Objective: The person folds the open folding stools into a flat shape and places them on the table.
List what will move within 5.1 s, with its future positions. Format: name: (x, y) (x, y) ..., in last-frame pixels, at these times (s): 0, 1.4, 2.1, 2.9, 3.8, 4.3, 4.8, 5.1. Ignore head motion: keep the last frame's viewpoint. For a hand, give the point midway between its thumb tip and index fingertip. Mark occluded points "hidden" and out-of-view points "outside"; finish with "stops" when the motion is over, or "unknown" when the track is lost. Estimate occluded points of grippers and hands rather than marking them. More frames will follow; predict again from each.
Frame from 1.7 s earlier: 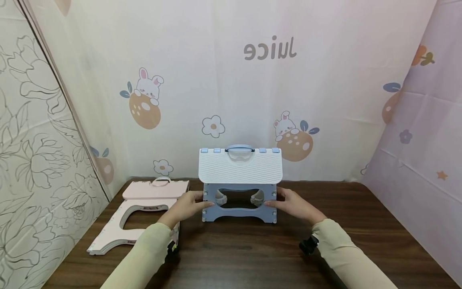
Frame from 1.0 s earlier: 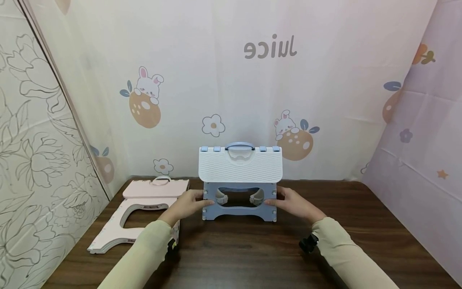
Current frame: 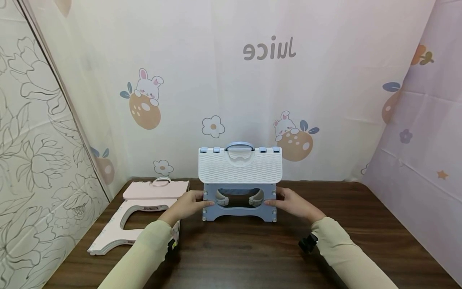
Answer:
left hand: (221, 202) (219, 199) (215, 187) (214, 179) (214, 180) (214, 180) (214, 182) (214, 184)
right hand: (272, 196) (274, 193) (281, 188) (280, 181) stops

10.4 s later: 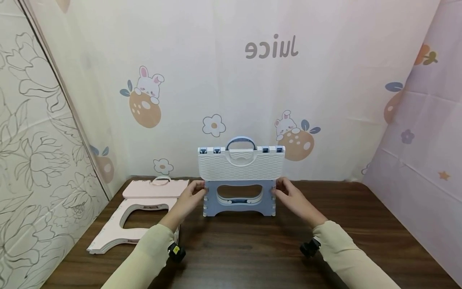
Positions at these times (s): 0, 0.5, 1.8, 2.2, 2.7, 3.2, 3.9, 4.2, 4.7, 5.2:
blue and white folding stool: (240, 181) (240, 180) (243, 178) (243, 177) (244, 177) (243, 180) (243, 185) (243, 187) (243, 189) (243, 191)

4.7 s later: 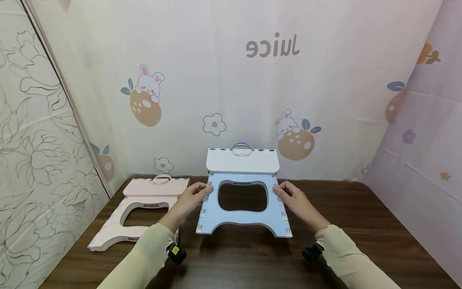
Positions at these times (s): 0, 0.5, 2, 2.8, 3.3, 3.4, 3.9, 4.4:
blue and white folding stool: (243, 188) (243, 190) (244, 196) (246, 198) (253, 199) (255, 199) (266, 201) (279, 202)
left hand: (219, 189) (218, 191) (219, 197) (221, 202) (227, 202) (229, 202) (239, 204) (253, 206)
right hand: (282, 192) (283, 192) (284, 200) (286, 205) (293, 207) (295, 207) (305, 208) (319, 209)

